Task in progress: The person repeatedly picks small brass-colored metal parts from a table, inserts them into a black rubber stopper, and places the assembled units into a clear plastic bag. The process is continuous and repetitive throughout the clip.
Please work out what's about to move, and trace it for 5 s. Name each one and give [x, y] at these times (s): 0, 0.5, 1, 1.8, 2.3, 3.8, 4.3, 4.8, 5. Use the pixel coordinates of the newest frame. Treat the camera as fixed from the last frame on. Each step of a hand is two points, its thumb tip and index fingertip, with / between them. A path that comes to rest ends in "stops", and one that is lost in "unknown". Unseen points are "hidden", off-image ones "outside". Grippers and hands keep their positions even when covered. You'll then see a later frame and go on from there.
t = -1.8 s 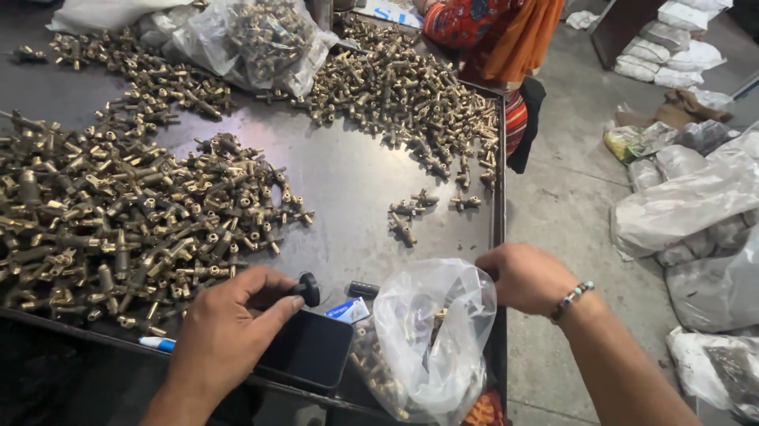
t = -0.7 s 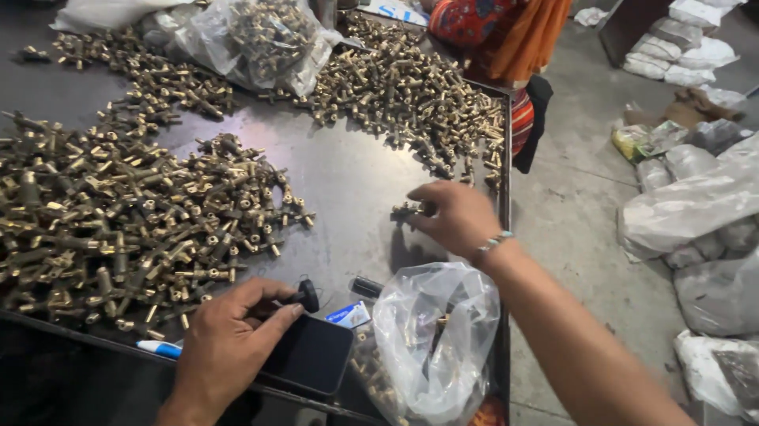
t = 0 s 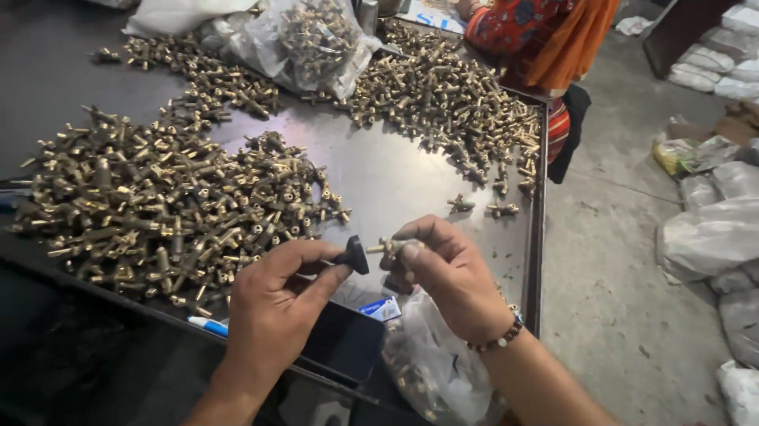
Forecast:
black knob-shaped stopper: [353, 256] [352, 264] [358, 268] [366, 274] [369, 282] [336, 254] [334, 272] [351, 260] [313, 258]
small brass valve: [391, 250] [379, 264] [379, 267] [382, 274] [382, 277] hidden hidden hidden hidden
small brass valve: [460, 205] [460, 205] [460, 205] [460, 205] [460, 205] [369, 255] [374, 263] [381, 254] [390, 176]
left hand: [341, 270]/[335, 254] [340, 278]/[338, 258] [343, 279]/[342, 259] [344, 276]/[343, 262] [350, 297]/[353, 281] [323, 269]/[324, 253] [313, 277]/[321, 267] [335, 275]/[331, 258] [303, 270]/[294, 254]
right hand: [411, 249]/[401, 241] [396, 270]/[389, 258] [393, 274]/[389, 261] [394, 276]/[387, 266] [397, 271]/[387, 272] [373, 265]/[367, 254] [382, 278]/[367, 259] [389, 254]/[379, 260] [400, 202]/[390, 173]

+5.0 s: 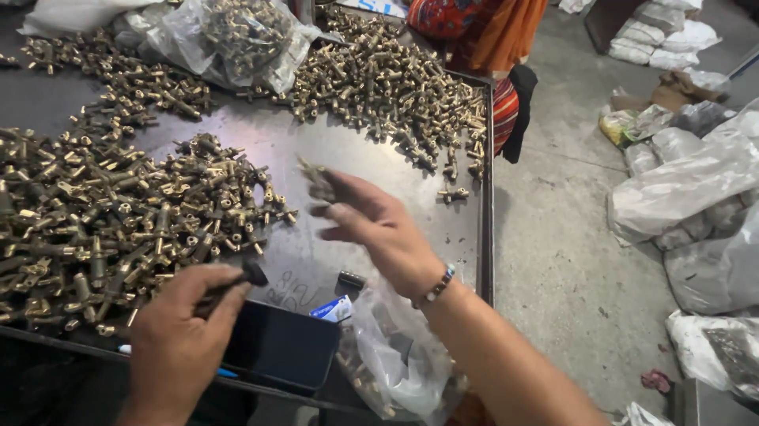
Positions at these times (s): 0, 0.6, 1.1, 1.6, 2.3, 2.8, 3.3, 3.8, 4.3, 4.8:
black knob-shaped stopper: [253, 275] [261, 286] [281, 269] [295, 273] [301, 280] [297, 287] [298, 281] [300, 278] [297, 280] [294, 281]
small brass valve: [452, 195] [448, 196] [318, 260] [317, 270] [318, 279] [310, 286] [314, 281] stops
left hand: [242, 289]/[230, 273] [250, 300]/[240, 286] [269, 285]/[264, 267] [283, 288]/[279, 269] [286, 294]/[283, 279] [284, 297]/[285, 284] [281, 295]/[278, 275] [283, 283]/[278, 270] [285, 285]/[287, 280] [278, 287]/[272, 270]
right hand: [336, 206]/[323, 176] [455, 202]/[451, 198] [338, 263]/[329, 251] [338, 262]/[323, 265] [334, 264]/[329, 285] [326, 284]/[313, 275] [332, 267]/[324, 277] [335, 266]/[321, 274] [330, 269]/[319, 278] [317, 262]/[310, 277]

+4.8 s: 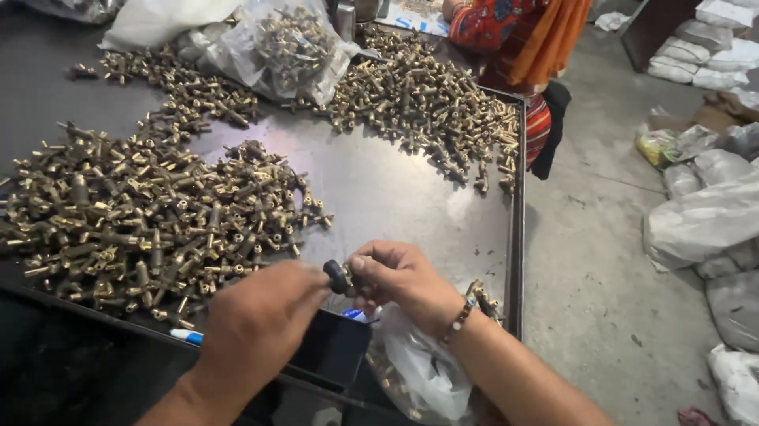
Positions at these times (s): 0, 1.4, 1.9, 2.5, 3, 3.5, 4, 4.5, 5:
black knob-shaped stopper: [336, 277] [300, 274] [306, 274] [304, 274] [314, 275] [307, 267] [310, 270] [309, 274] [305, 276]
small brass valve: [352, 275] [316, 264] [319, 265] [320, 266] [328, 272] [324, 258] [326, 267] stops
left hand: [322, 281]/[317, 265] [286, 281]/[282, 277] [293, 288]/[289, 277] [285, 274]/[291, 273] [302, 294]/[305, 279] [300, 278]/[294, 267] [297, 281]/[295, 269] [297, 290]/[295, 275] [292, 291]/[285, 276]
right hand: [357, 261]/[349, 275] [330, 261]/[321, 263] [328, 259]/[323, 266] [330, 260]/[324, 264] [334, 256]/[335, 272] [334, 254]/[321, 250] [330, 255]/[329, 272] [331, 246]/[339, 275] [331, 245]/[336, 276]

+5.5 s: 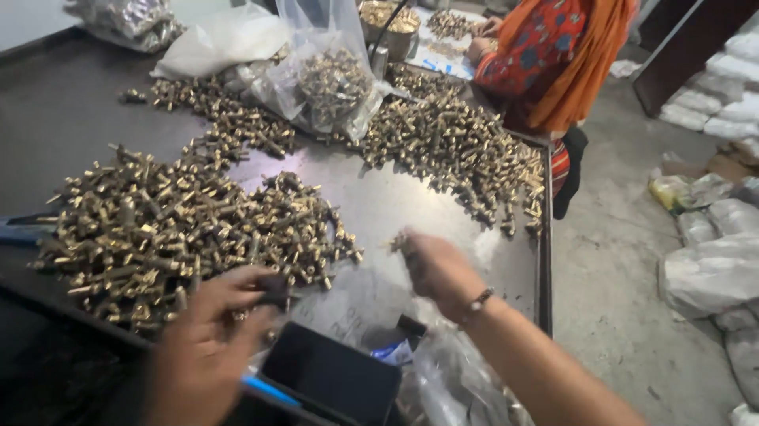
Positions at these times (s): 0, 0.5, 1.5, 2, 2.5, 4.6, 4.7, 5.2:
black knob-shaped stopper: [275, 291] [310, 323] [316, 359] [311, 366] [314, 356] [325, 351] [324, 356] [307, 345]
large heap of brass valves: [190, 243] [190, 243] [190, 243] [190, 243] [190, 243] [66, 257] [49, 260] [106, 236]
handful of brass valves: hidden hidden [384, 193] [408, 265] stops
left hand: [267, 321]/[260, 293] [304, 337]/[292, 325] [298, 370]/[307, 349] [298, 373]/[302, 354] [303, 367]/[306, 346] [308, 379]/[318, 370] [304, 375]/[314, 366] [311, 359]/[291, 353]
right hand: [398, 243]/[403, 264] [357, 187]/[381, 144] [374, 204]/[379, 183] [360, 214]/[353, 185] [331, 166]/[330, 159] [200, 322]/[157, 227] [234, 348]/[177, 262] [170, 346]/[138, 267]

